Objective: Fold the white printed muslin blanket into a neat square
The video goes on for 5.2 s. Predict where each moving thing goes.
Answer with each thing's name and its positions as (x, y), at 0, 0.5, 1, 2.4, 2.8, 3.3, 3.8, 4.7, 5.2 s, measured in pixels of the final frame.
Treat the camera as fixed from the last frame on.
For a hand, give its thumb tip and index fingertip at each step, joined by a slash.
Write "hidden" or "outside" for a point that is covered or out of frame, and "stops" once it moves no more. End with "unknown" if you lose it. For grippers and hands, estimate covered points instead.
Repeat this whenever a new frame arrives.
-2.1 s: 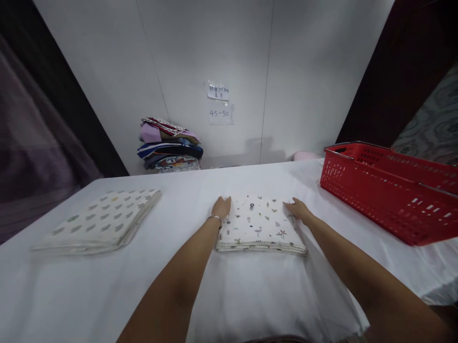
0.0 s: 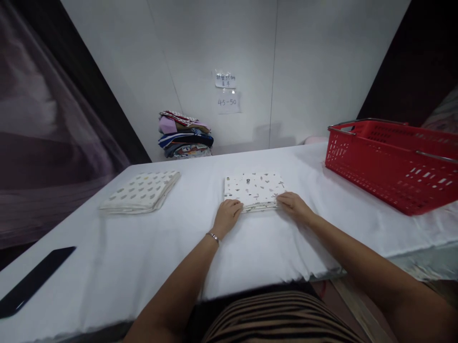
right hand: (280, 204)/(274, 201) (271, 202)/(266, 202) (273, 203)/(268, 202) (272, 208)/(268, 203) (273, 203)/(269, 201) (273, 202)/(268, 201) (277, 206)/(270, 200) (289, 203)/(283, 196) (290, 205)/(283, 196)

